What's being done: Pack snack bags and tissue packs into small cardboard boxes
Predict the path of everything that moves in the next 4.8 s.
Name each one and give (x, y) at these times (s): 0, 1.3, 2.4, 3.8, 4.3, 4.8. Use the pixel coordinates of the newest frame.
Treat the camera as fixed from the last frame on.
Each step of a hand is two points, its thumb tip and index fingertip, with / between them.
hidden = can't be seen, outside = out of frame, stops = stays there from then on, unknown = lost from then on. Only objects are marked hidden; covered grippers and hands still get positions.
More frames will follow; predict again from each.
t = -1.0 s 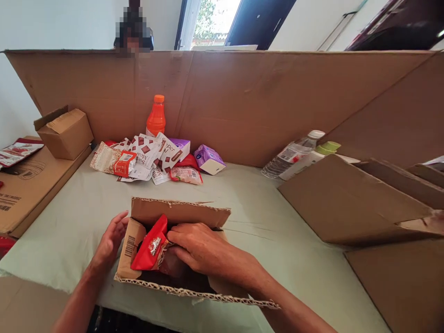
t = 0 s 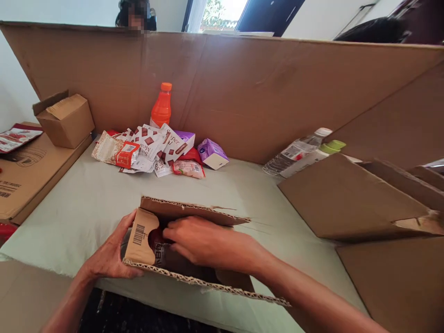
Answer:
small cardboard box with barcode flap: (186, 250) (188, 256) (200, 249) hidden hidden (189, 252)
red and clear snack bag: (160, 246) (164, 252) hidden hidden (190, 252) (183, 250)
white Super Meal pouch: (150, 142) (150, 142) (150, 142) (148, 144) (161, 144) (291, 220)
left hand: (145, 278)/(140, 209) (143, 284)/(139, 216) (176, 294)/(189, 261) unknown
right hand: (175, 243)/(173, 250) (185, 265)/(175, 253) (194, 260)/(191, 254) (152, 146)/(154, 148) (167, 147)/(165, 147) (341, 236)/(344, 254)

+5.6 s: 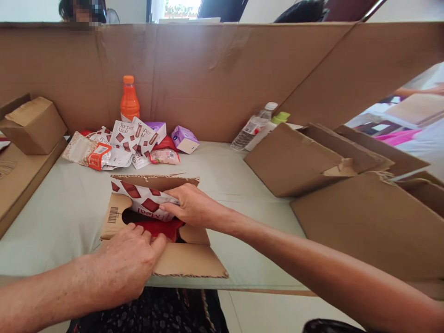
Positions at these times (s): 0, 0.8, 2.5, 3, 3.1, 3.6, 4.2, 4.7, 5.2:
small cardboard box with barcode flap: (158, 227) (160, 224) (173, 238) (181, 214) (180, 215) (174, 220) (173, 221) (172, 222) (171, 209)
red and clear snack bag: (158, 230) (164, 229) (182, 238) (181, 235) (181, 234) (180, 231) hidden hidden (157, 220)
white Super Meal pouch: hidden (148, 216) (177, 224) (169, 216) stops
white Super Meal pouch: (125, 136) (125, 136) (125, 136) (123, 138) (124, 139) (127, 130) (167, 191) (160, 205) (172, 203)
left hand: (140, 266)/(164, 246) (142, 263)/(152, 247) (153, 276)/(165, 244) (166, 238)/(171, 234) unknown

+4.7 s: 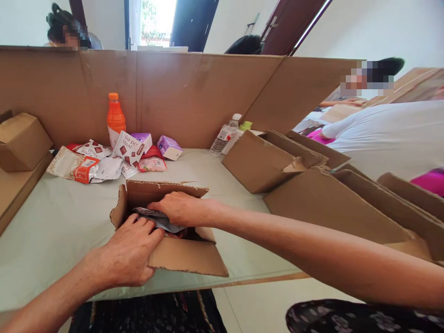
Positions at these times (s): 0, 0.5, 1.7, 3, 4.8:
small cardboard box with barcode flap: (165, 229) (163, 216) (173, 210) (137, 234) (12, 168)
white Super Meal pouch: (153, 214) (163, 210) (163, 210) hidden hidden
left hand: (150, 264)/(160, 243) (103, 259)/(108, 227) (129, 221)/(124, 196) (102, 274)/(97, 237) (76, 228)/(70, 216)
right hand: (161, 217)/(154, 215) (201, 205)/(184, 205) (207, 214)/(212, 184) (172, 243)/(161, 214) (92, 242)/(86, 230)

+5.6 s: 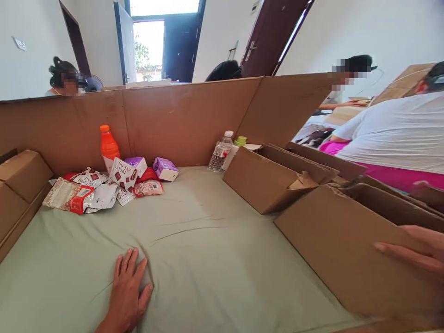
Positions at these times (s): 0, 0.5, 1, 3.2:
small cardboard box with torn flap: (283, 246) (169, 248) (160, 252) (164, 261)
left hand: (143, 281)/(148, 261) (125, 282)/(107, 247) (126, 284)/(113, 238) (125, 283)/(116, 230)

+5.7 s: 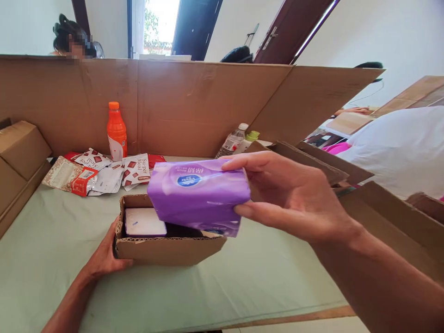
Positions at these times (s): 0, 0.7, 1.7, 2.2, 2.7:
purple tissue pack: (200, 196) (189, 222) (197, 225) (196, 224) (191, 222)
right hand: (230, 207)/(224, 174) (209, 223)/(179, 208) (203, 214)/(182, 213) (203, 218)/(182, 213) (204, 228)/(189, 223)

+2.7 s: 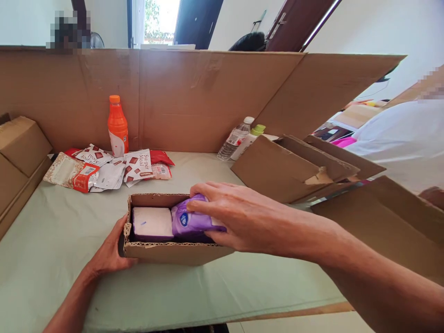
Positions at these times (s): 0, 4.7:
orange and clear oat bag: (71, 173) (117, 206)
left hand: (140, 260)/(133, 215) (110, 165)/(110, 166)

